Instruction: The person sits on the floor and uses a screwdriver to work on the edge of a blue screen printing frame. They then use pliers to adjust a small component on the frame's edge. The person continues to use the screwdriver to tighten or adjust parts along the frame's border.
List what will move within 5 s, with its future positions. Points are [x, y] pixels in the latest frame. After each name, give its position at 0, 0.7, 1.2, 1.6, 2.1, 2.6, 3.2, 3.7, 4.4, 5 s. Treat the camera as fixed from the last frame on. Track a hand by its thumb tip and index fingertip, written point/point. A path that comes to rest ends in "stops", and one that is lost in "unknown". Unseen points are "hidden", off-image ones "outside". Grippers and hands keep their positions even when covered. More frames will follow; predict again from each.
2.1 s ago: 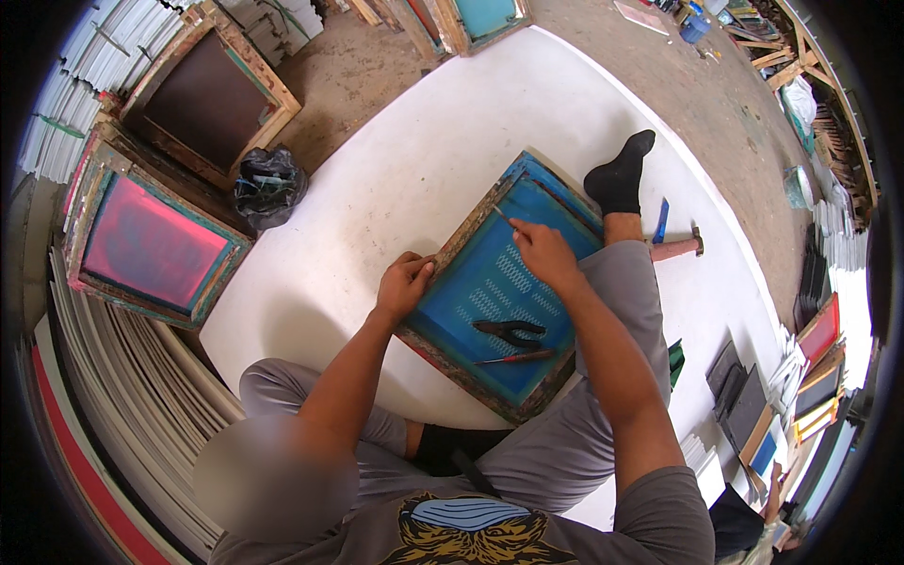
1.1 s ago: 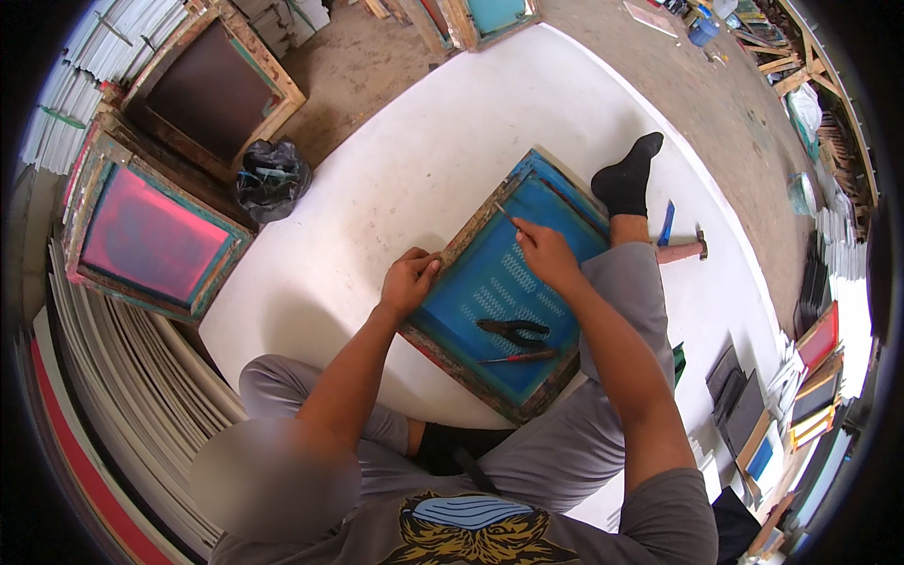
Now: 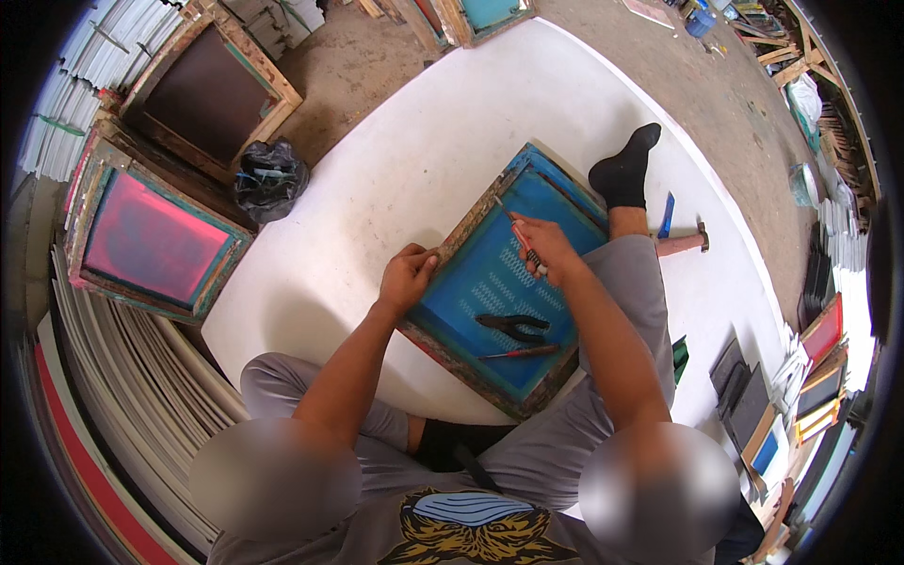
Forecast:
red-handled screwdriver: [521, 237] [524, 214] [523, 214] [516, 211] [521, 213] [526, 230] [527, 213] [528, 210] [521, 207] [526, 221]
right hand: [520, 225]/[511, 221] [526, 220]/[522, 209] stops

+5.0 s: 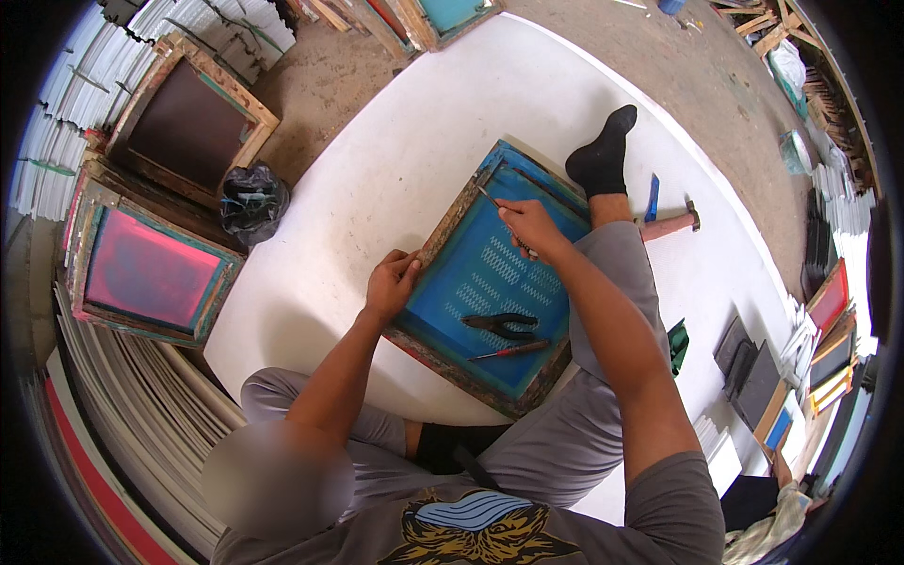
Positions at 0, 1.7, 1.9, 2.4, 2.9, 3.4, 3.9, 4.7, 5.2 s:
red-handled screwdriver: [506, 219] [508, 202] [507, 201] [503, 200] [509, 211] [509, 220] [506, 195] stops
right hand: [503, 215]/[498, 206] [509, 207]/[505, 194] [508, 205]/[504, 193] [504, 206]/[503, 197] [504, 207]/[501, 197] [506, 204]/[498, 201] [515, 209]/[503, 191] [513, 201]/[507, 191] [514, 198]/[508, 190]

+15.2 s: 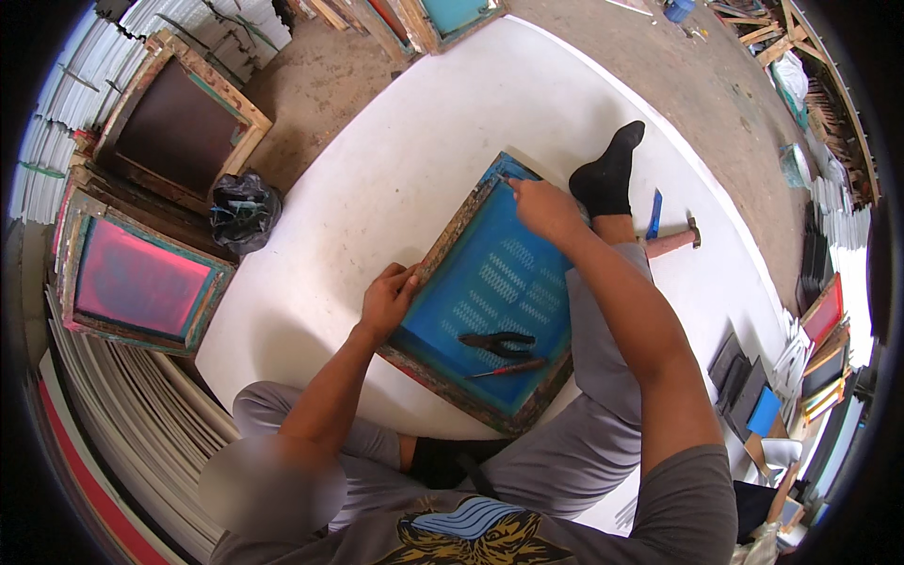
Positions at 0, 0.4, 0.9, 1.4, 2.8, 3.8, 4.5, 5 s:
red-handled screwdriver: [514, 186] [513, 186] [516, 182] [514, 182] [519, 188] [519, 179] [515, 159] [500, 160]
right hand: [517, 190]/[517, 184] [515, 193]/[509, 189] [522, 189]/[515, 181] [522, 190]/[515, 182] [520, 192]/[513, 182] [528, 189]/[516, 177] [530, 157]/[515, 157] [517, 159]/[521, 157]

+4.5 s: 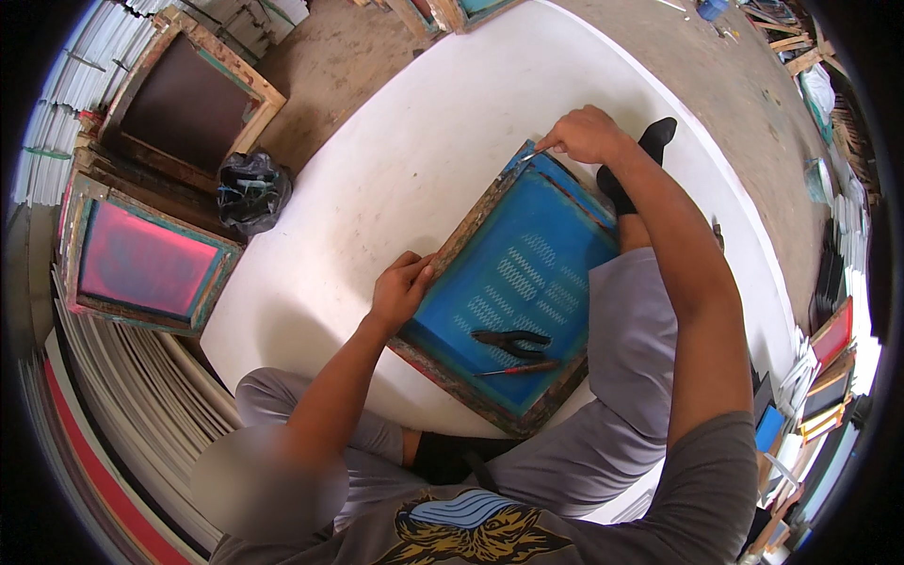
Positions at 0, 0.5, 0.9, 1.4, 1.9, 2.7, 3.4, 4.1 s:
red-handled screwdriver: [542, 150] [527, 150] [550, 180] [541, 180] [537, 180] [544, 193] [539, 187] [540, 200]
right hand: [558, 149]/[542, 148] [544, 151]/[549, 149] [560, 196]/[548, 176] [555, 198]/[542, 174] [542, 202]/[538, 171] [544, 204]/[543, 183] [543, 196]/[537, 179] [536, 194]/[532, 181]

